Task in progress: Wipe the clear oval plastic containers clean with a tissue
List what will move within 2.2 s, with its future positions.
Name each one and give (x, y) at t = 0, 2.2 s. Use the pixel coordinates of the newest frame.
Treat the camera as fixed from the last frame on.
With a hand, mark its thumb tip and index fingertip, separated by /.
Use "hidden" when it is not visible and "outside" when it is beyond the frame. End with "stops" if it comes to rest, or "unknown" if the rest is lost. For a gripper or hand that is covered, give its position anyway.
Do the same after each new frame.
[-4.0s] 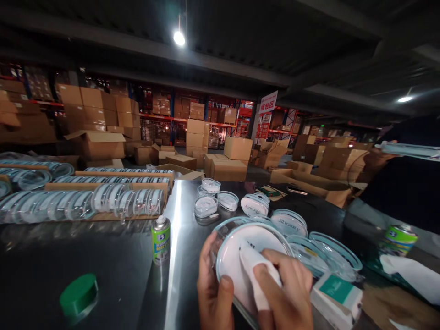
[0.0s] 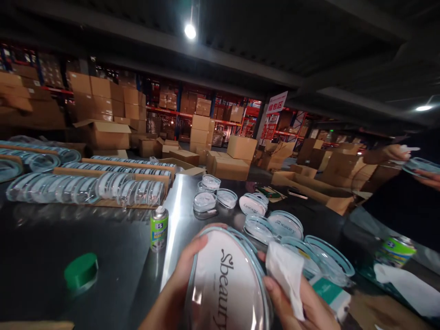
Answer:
white tissue: (287, 270) (292, 281)
left hand: (211, 235)/(222, 227) (215, 226)/(222, 227)
right hand: (267, 279)/(264, 258) (278, 273)/(267, 261)

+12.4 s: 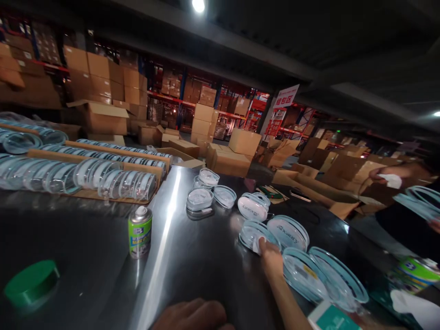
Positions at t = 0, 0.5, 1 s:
white tissue: (257, 245) (265, 256) (284, 283)
clear oval 'beauty' container with dark square tag: (258, 237) (252, 246) (239, 266)

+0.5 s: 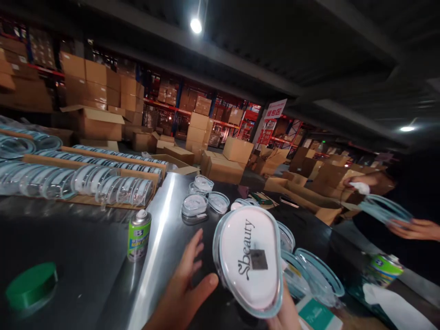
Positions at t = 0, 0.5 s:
white tissue: (253, 253) (266, 268)
clear oval 'beauty' container with dark square tag: (242, 244) (229, 256)
left hand: (212, 269)/(201, 233) (200, 262)/(198, 228)

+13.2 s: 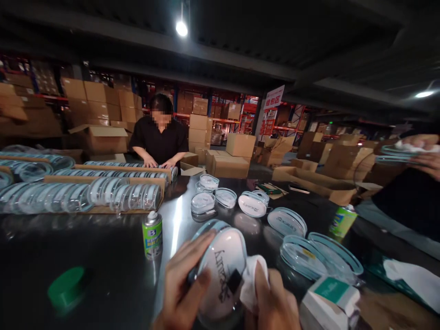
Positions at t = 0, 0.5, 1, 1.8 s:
white tissue: (252, 280) (256, 267) (260, 254) (260, 260)
clear oval 'beauty' container with dark square tag: (220, 273) (210, 274) (220, 298) (220, 235)
left hand: (211, 267)/(214, 238) (186, 245)/(196, 222) (206, 265)/(221, 245) (204, 236)/(198, 217)

